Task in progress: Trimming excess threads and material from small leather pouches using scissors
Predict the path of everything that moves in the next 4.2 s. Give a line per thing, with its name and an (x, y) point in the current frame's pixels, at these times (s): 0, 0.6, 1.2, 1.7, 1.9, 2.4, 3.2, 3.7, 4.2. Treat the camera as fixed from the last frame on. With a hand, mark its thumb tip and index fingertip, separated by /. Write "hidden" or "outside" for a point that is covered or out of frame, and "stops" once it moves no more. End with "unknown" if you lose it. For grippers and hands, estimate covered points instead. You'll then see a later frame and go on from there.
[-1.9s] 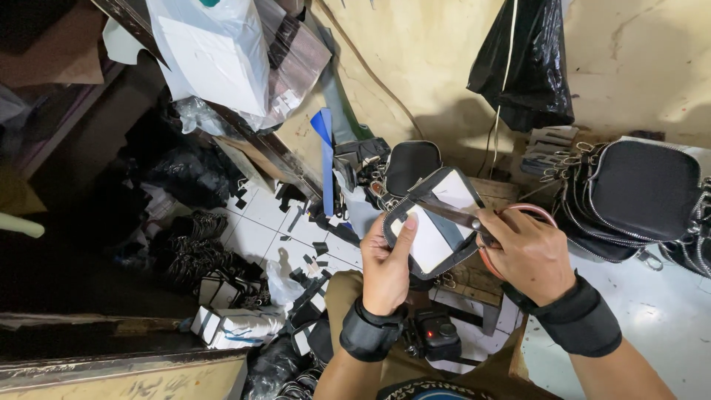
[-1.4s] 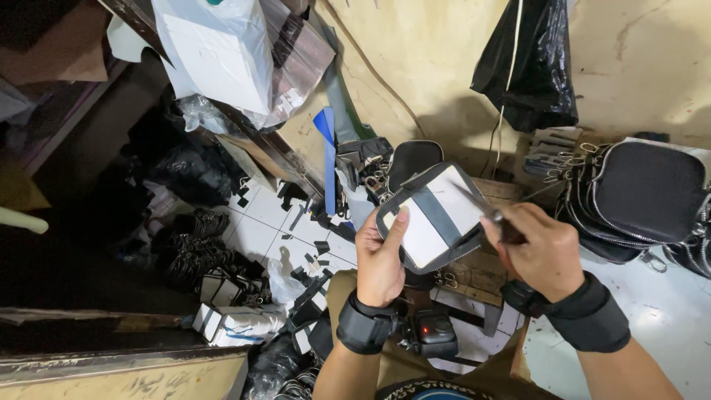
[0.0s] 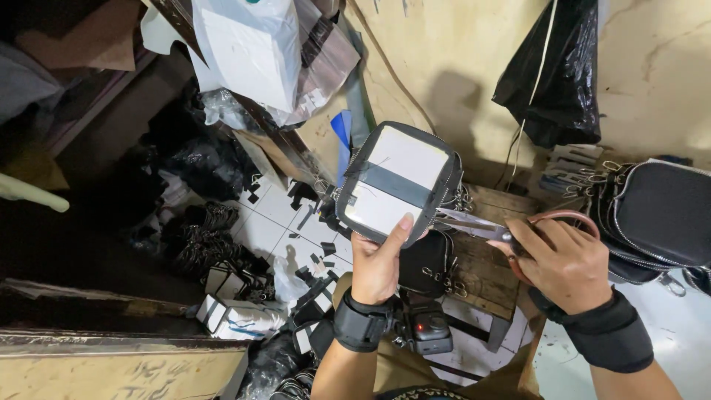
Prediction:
red-handled metal scissors: (502, 234) (495, 236) (519, 226) (513, 230) (511, 233) (544, 229) (566, 225) (555, 227) (550, 224)
black leather zipper pouch: (396, 184) (401, 185) (402, 187) (405, 194) (408, 195) (410, 193) (425, 225) (417, 246) (395, 233)
left hand: (406, 225)/(396, 199) (415, 226)/(404, 201) (409, 231)/(395, 194) (419, 237)/(407, 205) (424, 241)/(410, 204) (421, 237)/(403, 198) (404, 251)/(408, 233) (395, 263)/(407, 239) (375, 244)/(386, 225)
right hand: (514, 239)/(516, 221) (506, 242)/(508, 225) (509, 228)/(537, 234) (517, 232)/(526, 217) (519, 234)/(524, 215) (516, 233)/(540, 219) (532, 231)/(559, 210) (525, 232)/(553, 212) (521, 231)/(550, 214)

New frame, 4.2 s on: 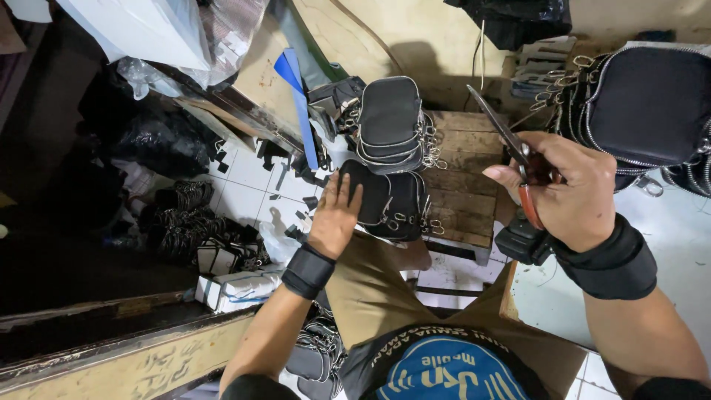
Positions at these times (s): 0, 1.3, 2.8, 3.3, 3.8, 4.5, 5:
red-handled metal scissors: (520, 156) (614, 140) (532, 144) (545, 154) (497, 177) (492, 178) (485, 179)
black leather zipper pouch: (368, 192) (410, 236) stops
black leather zipper pouch: (651, 106) (651, 106) (453, 164) (450, 190) (434, 185) stops
left hand: (351, 207)/(357, 185) (463, 203)/(475, 164) (391, 182)/(373, 167) (388, 178)/(404, 168) (381, 178)/(394, 163) stops
right hand: (489, 170)/(520, 144) (578, 156)/(618, 125) (504, 159)/(516, 139) (515, 175)/(546, 147) (518, 184)/(509, 156) (512, 183)/(503, 155) (514, 181)/(502, 158)

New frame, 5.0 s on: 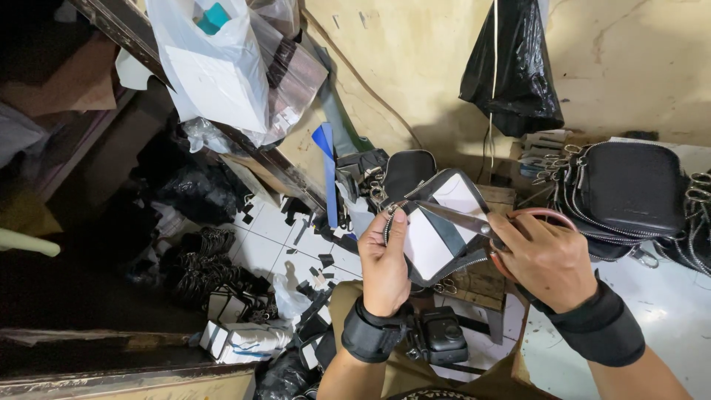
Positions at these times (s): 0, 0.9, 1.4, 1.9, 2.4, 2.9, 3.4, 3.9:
red-handled metal scissors: (483, 228) (494, 224) (488, 226) (502, 220) (542, 200) (509, 218) (489, 233) (489, 230)
black leather zipper pouch: (439, 228) (445, 225) (443, 227) (439, 223) (457, 215) (398, 188) (375, 187) (377, 187)
left hand: (400, 217)/(411, 208) (396, 225)/(404, 210) (398, 228)/(407, 213) (391, 222)/(400, 209) (414, 222)/(414, 199) (401, 221)/(399, 202) (385, 223)/(380, 206) (387, 224)/(383, 208)
right hand: (509, 231)/(497, 210) (510, 234)/(504, 208) (504, 234)/(499, 209) (496, 228)/(506, 210) (505, 212)/(515, 198) (493, 234)/(512, 207) (490, 240)/(501, 220) (495, 234)/(502, 217)

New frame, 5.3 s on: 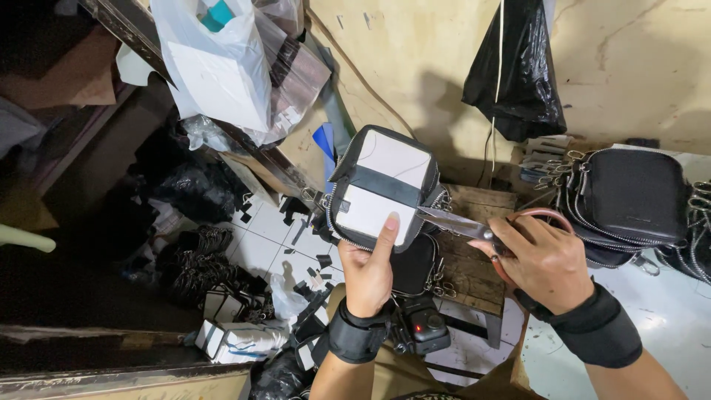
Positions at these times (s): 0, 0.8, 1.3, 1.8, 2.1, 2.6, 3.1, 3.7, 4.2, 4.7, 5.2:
red-handled metal scissors: (485, 232) (505, 226) (500, 227) (503, 225) (527, 217) (524, 231) (534, 225) (518, 212) (495, 230) (485, 238) (500, 232)
black leather zipper pouch: (383, 188) (383, 193) (391, 196) (391, 193) (417, 207) (452, 232) (465, 230) (440, 227) (398, 200) (394, 200) (365, 205)
left hand: (391, 224)/(390, 213) (390, 235)/(381, 210) (398, 240)/(387, 213) (396, 236)/(388, 213) (412, 244)/(408, 219) (417, 240)/(405, 208) (398, 226)/(443, 285) (403, 225)/(409, 226) (365, 215)/(373, 204) (360, 224)/(368, 213) (335, 219)/(340, 212)
right hand: (486, 239)/(498, 222) (497, 226)/(514, 215) (491, 227)/(513, 215) (493, 226)/(514, 219) (512, 223)/(526, 192) (522, 225)/(522, 203) (513, 231)/(521, 220) (497, 229)/(503, 213) (476, 243)/(491, 218) (473, 248)/(487, 227) (486, 244)/(501, 221)

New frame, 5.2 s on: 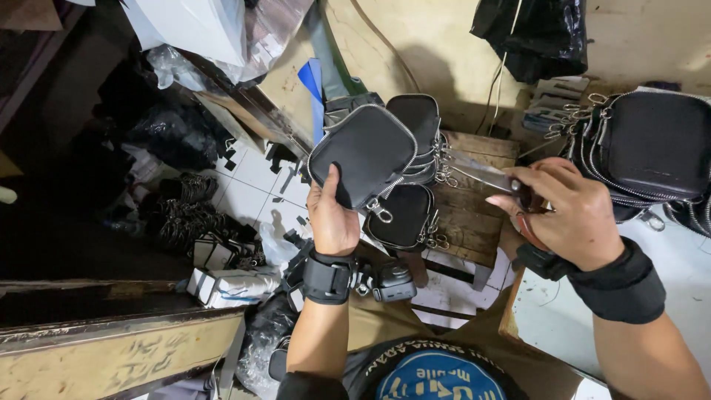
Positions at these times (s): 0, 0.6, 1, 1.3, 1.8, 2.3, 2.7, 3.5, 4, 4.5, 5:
red-handled metal scissors: (513, 186) (517, 185) (512, 184) (510, 186) (519, 186) (605, 158) outside outside (653, 134) (592, 152) (545, 175)
black leather zipper pouch: (362, 156) (373, 212) (397, 212) (397, 214) (403, 224) (403, 224) hidden hidden hidden hidden hidden
black leather zipper pouch: (660, 142) (660, 142) (660, 142) (660, 142) (660, 142) (660, 142) (660, 142) (641, 82) (537, 188) (497, 206) (456, 189)
left hand: (329, 172)/(334, 164) (354, 219)/(355, 213) (379, 221)/(388, 212) (381, 219)/(382, 210) (411, 188)/(413, 150) (406, 178)/(413, 169) (542, 175)/(555, 156) (573, 105)/(585, 87) (466, 190)/(474, 178) (449, 191)/(458, 175) (406, 179)/(416, 166)
right hand: (497, 199)/(516, 172) (501, 200)/(520, 172) (497, 198)/(514, 171) (496, 198)/(512, 173) (506, 202)/(520, 174) (581, 175)/(610, 146) (678, 139)/outside (702, 129)/outside (612, 151)/(620, 128) (559, 168)/(574, 143) (523, 191)/(550, 161)

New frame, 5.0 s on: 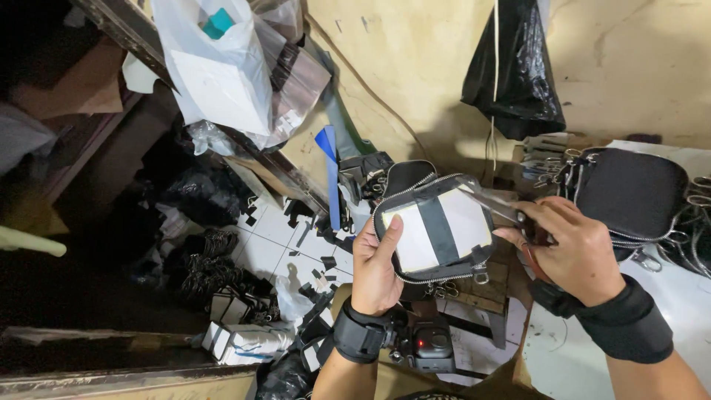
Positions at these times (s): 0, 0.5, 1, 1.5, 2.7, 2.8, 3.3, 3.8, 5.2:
red-handled metal scissors: (519, 218) (505, 218) (499, 221) (497, 223) (479, 231) (479, 231) (482, 231) (480, 230) (469, 250)
black leather zipper pouch: (435, 230) (427, 234) (429, 235) (429, 237) (424, 235) (425, 236) (428, 239) (427, 238) (366, 203)
left hand: (395, 223)/(405, 211) (391, 230)/(398, 215) (391, 231)/(400, 218) (394, 233)/(402, 219) (398, 225)/(405, 224) (398, 226)/(404, 224) (399, 226)/(404, 220) (399, 225)/(404, 219) (335, 220)/(339, 202)
right hand: (501, 233)/(522, 206) (520, 220)/(513, 201) (517, 227)/(509, 203) (511, 226)/(506, 207) (467, 237)/(480, 218) (470, 235)/(480, 220) (486, 231)/(483, 216) (492, 235)/(482, 220) (480, 249)/(476, 229)

